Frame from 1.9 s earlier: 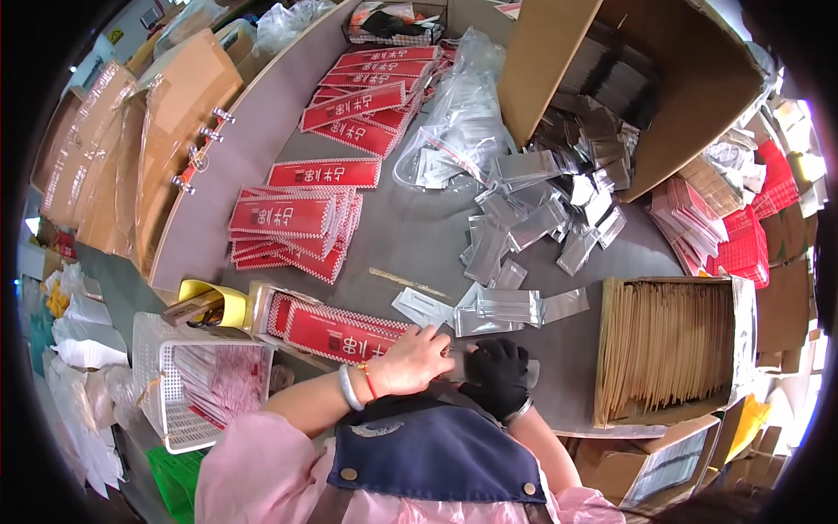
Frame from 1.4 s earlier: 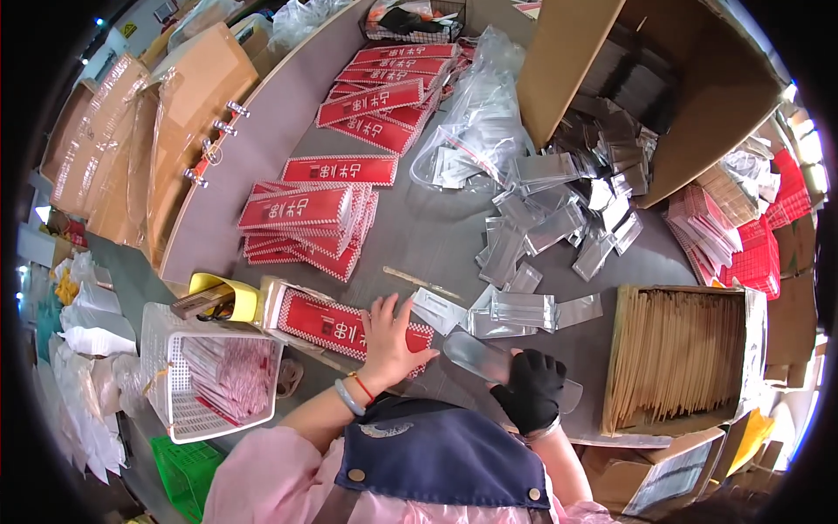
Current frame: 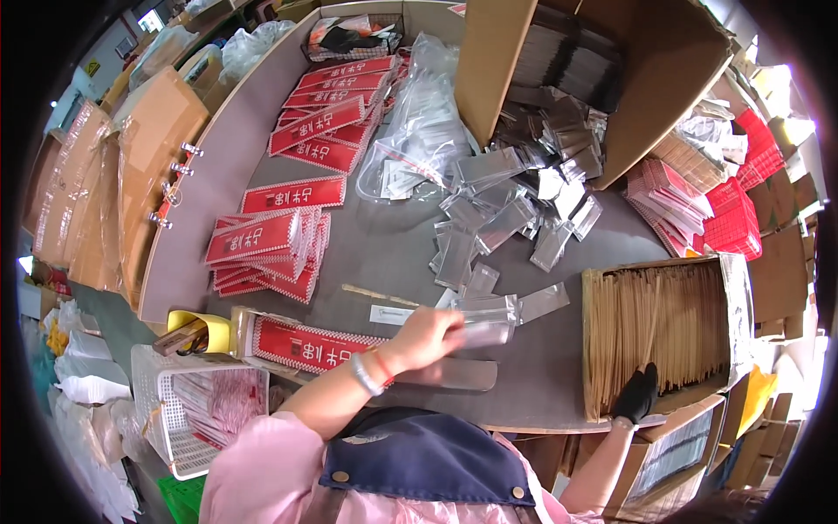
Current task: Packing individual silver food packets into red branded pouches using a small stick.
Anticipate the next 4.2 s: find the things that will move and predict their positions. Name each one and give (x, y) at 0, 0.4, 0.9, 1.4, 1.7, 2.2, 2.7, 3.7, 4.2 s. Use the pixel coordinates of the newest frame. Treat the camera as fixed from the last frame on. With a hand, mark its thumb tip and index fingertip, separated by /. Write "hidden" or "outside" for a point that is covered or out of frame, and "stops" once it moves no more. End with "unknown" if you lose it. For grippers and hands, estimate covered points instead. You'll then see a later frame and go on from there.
flat metal guide blade: (445, 373) (450, 375) (466, 364) (481, 364) (482, 376) (453, 369) (449, 370) (456, 371) (470, 355)
red branded pouch: (321, 350) (322, 353) (344, 357) (254, 229) (270, 194) stops
red branded pouch: hidden hidden hidden (324, 352) (324, 352) (324, 352) (324, 352) (350, 359) (300, 305)
wooden chopsticks: (651, 338) (447, 369) hidden hidden hidden hidden hidden hidden hidden
silver packet: (474, 335) (439, 372) hidden hidden hidden hidden hidden hidden hidden
silver packet: hidden hidden hidden hidden hidden hidden (460, 252) (449, 371) hidden
small white packet: (458, 333) (428, 372) hidden hidden hidden hidden hidden hidden hidden
left hand: (461, 345)/(459, 332) (404, 390)/(410, 352) (421, 376)/(433, 355) (377, 335)/(359, 293) (400, 367)/(373, 319) (392, 331)/(385, 305) (457, 266)/(444, 260) (421, 385)/(427, 347) (378, 343)/(380, 340)
right hand: (637, 370)/(644, 365) (491, 387)/(486, 376) (438, 386)/(451, 346) (474, 383)/(492, 351) (471, 394)/(485, 359) (474, 373)/(488, 344) (622, 365)/(629, 362) (484, 372)/(485, 362) (468, 382)/(488, 349)

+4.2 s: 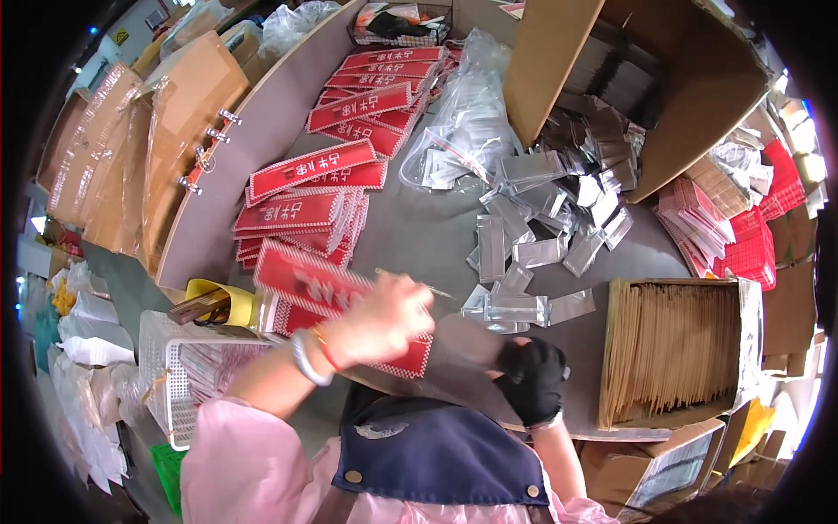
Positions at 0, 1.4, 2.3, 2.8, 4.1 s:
flat metal guide blade: (495, 351) (460, 372) stops
red branded pouch: (327, 286) (273, 269) stops
clear plastic bag: (462, 118) (458, 113) (446, 123) stops
bunch of small white packets: (448, 168) (448, 167) (428, 229) (419, 244) (419, 244)
left hand: (406, 331)/(409, 328) (445, 190)/(448, 166) (432, 234)/(459, 207) (468, 230)/(459, 211) (482, 253)/(482, 228)
right hand: (489, 378)/(513, 346) (499, 371)/(516, 352) (493, 372)/(511, 354) (562, 359)/(578, 343) (641, 368)/(640, 364)

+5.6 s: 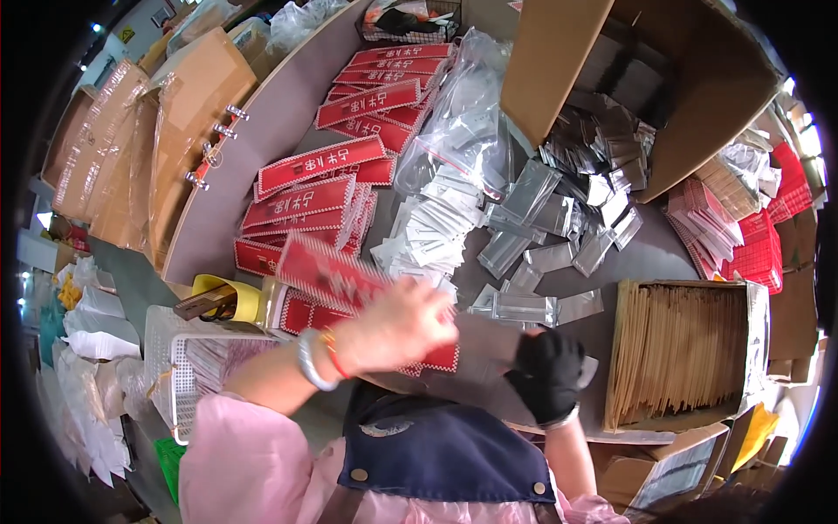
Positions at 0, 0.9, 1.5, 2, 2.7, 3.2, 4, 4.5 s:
flat metal guide blade: (517, 351) (475, 364) (472, 364) (472, 364) (471, 363) (493, 363) (535, 342) (532, 345)
red branded pouch: (275, 259) (275, 259) (275, 259) (275, 259) (275, 259) (275, 259) (327, 189) hidden
red branded pouch: (354, 286) (328, 155) (328, 155) (328, 155) (328, 155) (328, 155) hidden hidden
red branded pouch: (334, 327) (334, 327) (334, 327) (334, 327) (354, 331) (366, 340) hidden hidden
pile of red pouches: (308, 216) (308, 216) (308, 216) (308, 216) (308, 216) (308, 216) (361, 152) (373, 104)
silver packet: hidden hidden (521, 308) (523, 309) (464, 360) hidden hidden hidden
left hand: (425, 328)/(432, 328) (430, 352)/(408, 304) (501, 318)/(499, 308) (510, 311)/(511, 302) (438, 378)/(448, 336) (445, 368)/(451, 364) (364, 206)/(340, 142) (385, 148)/(368, 109)
right hand: (505, 375)/(527, 340) (432, 378)/(449, 341) (644, 381)/(654, 379) (661, 380)/(662, 380) (507, 371)/(506, 366) (470, 386)/(487, 348) (527, 370)/(550, 349) (528, 379)/(544, 358)

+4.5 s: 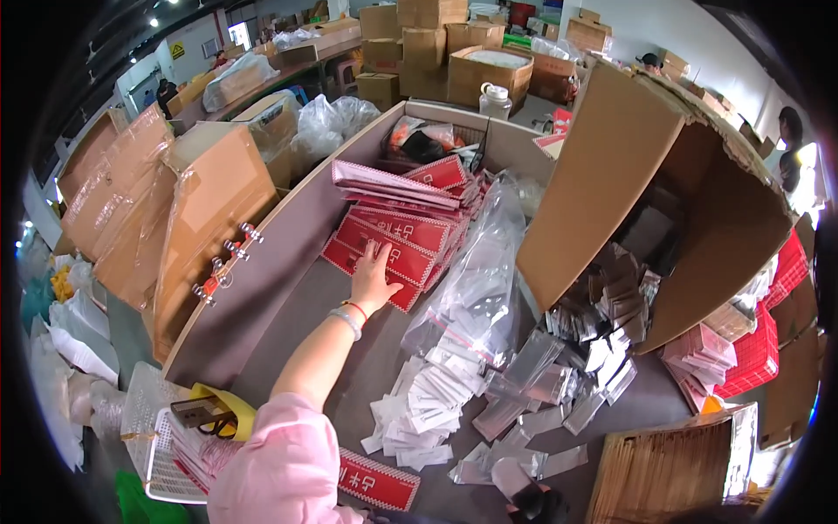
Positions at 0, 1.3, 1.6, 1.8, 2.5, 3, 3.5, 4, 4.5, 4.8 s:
flat metal guide blade: (517, 485) (459, 498) (454, 501) (454, 501) (454, 501) (476, 495) (495, 492) (476, 512) (456, 501) (456, 501)
red branded pouch: (360, 479) (360, 479) (360, 479) (360, 479) (351, 469) (362, 474) (318, 382) (330, 339) stops
pile of red pouches: (390, 242) (371, 272) stops
wooden chopsticks: hidden hidden hidden hidden (495, 490) (449, 492) hidden hidden hidden hidden
silver packet: hidden (515, 460) (515, 460) (515, 460) (456, 506) (448, 500) hidden hidden hidden hidden
small white packet: hidden (430, 447) (437, 434) (477, 443) (449, 499) hidden hidden hidden hidden hidden
small white packet: hidden hidden hidden hidden (438, 444) (438, 444) (438, 444) (438, 444) (441, 435) (506, 449)
left hand: (396, 286)/(385, 244) (415, 487)/(403, 450) (428, 444)/(428, 439) (460, 445)/(461, 443) (422, 505)/(431, 483) (431, 507)/(448, 479) (374, 433)/(376, 426) (415, 490)/(394, 443) (432, 448)/(429, 442) (489, 451)/(492, 444)
right hand: (509, 514)/(527, 497) (425, 512)/(446, 486) (584, 500)/(594, 492) (622, 505)/(633, 503) (540, 518)/(537, 507) (476, 504)/(480, 496) (482, 514)/(508, 492) outside/(479, 501) (588, 503)/(596, 497) (620, 508)/(629, 505)

